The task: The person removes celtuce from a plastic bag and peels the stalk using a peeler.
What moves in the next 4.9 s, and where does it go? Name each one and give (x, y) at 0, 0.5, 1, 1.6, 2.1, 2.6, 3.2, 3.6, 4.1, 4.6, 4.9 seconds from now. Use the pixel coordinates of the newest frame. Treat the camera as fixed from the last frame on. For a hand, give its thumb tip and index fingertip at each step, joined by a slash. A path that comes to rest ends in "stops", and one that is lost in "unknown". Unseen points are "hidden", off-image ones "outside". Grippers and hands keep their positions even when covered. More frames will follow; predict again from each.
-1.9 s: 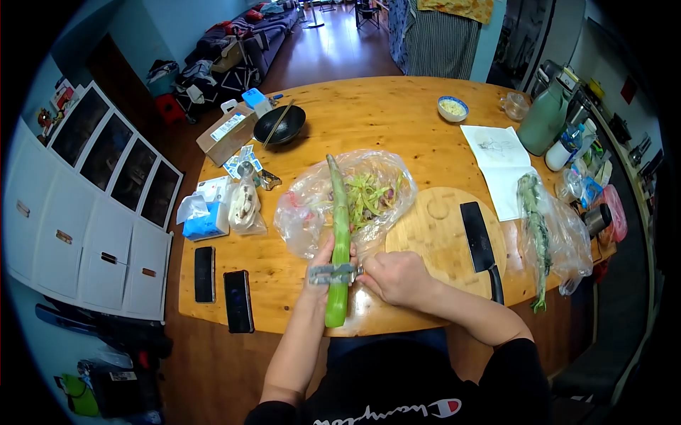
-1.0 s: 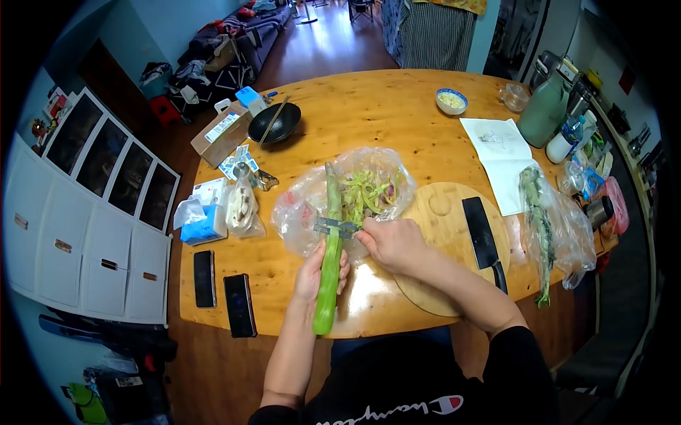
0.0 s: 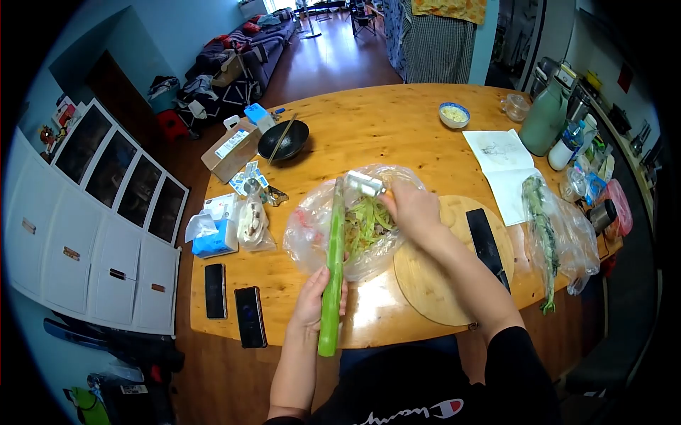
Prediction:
peeled green celtuce stalk: (335, 265) (336, 251) (340, 252) (346, 255) (342, 257) (339, 260) (340, 258) stops
metal peeler with orange handle: (378, 190) (378, 199) (360, 278) (362, 271) (361, 246) (357, 239) (369, 214) (358, 249) (364, 228) (368, 206) (364, 225)
left hand: (322, 265)/(344, 258) (320, 242)/(347, 235) (324, 236)/(347, 228) (332, 244)/(355, 232) (327, 249)/(350, 256) (329, 247)/(347, 257) (331, 246)/(349, 253) (335, 248)/(352, 253) (335, 248)/(353, 247) (337, 251)/(350, 240) (330, 248)/(350, 242)
right hand: (382, 198)/(398, 196) (382, 208)/(396, 206) (370, 285)/(383, 279) (371, 275)/(387, 270) (369, 250)/(384, 248) (364, 243)/(377, 243) (373, 213)/(377, 225) (366, 254)/(381, 252) (370, 232)/(385, 233) (376, 209)/(388, 212) (374, 226)/(387, 228)

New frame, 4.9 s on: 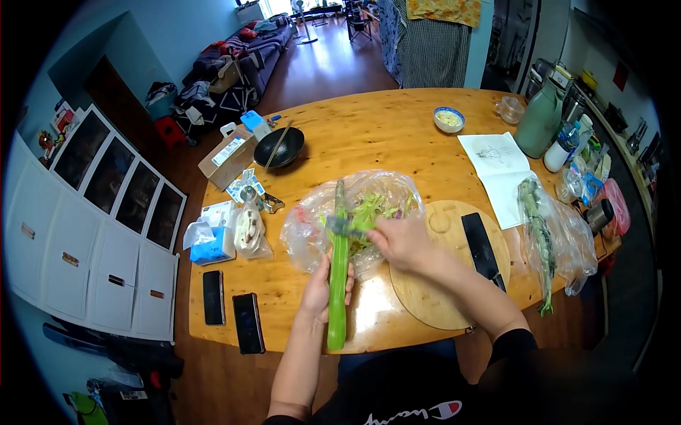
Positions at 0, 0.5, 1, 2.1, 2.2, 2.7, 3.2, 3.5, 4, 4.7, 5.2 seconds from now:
peeled green celtuce stalk: (339, 263) (343, 264) (339, 266) (318, 255) (318, 243) (332, 235) (336, 239) (334, 239) (345, 252) (343, 256) (344, 261)
metal peeler with orange handle: (359, 232) (360, 228) (364, 217) (373, 222) (368, 224) (362, 226) (376, 210) (361, 254) (359, 273) (361, 244) (366, 220)
left hand: (325, 255)/(345, 249) (331, 256)/(348, 253) (326, 257)/(344, 261) (324, 253)/(321, 235) (329, 239)/(320, 221) (339, 221)/(334, 209) (334, 216)/(339, 211) (322, 216)/(343, 209) (332, 230)/(352, 220) (335, 239)/(352, 233) (334, 241)/(352, 233)
right hand: (368, 232)/(382, 234) (368, 232)/(381, 233) (370, 224)/(382, 231) (376, 215)/(372, 237) (373, 215)/(369, 239) (377, 209)/(367, 250) (375, 221)/(378, 237) (365, 269)/(378, 259) (369, 272)/(385, 268) (371, 247)/(385, 246) (373, 222)/(386, 224)

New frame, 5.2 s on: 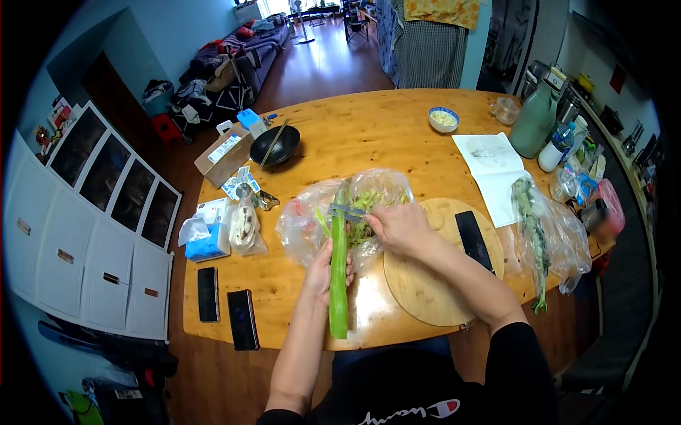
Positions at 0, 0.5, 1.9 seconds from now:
metal peeler with orange handle: (361, 216) (382, 181) (351, 266)
left hand: (329, 237)/(347, 229) (319, 242)/(341, 235) (319, 232)/(335, 219)
right hand: (368, 218)/(380, 220) (388, 186)/(400, 189) (361, 266)/(379, 262)

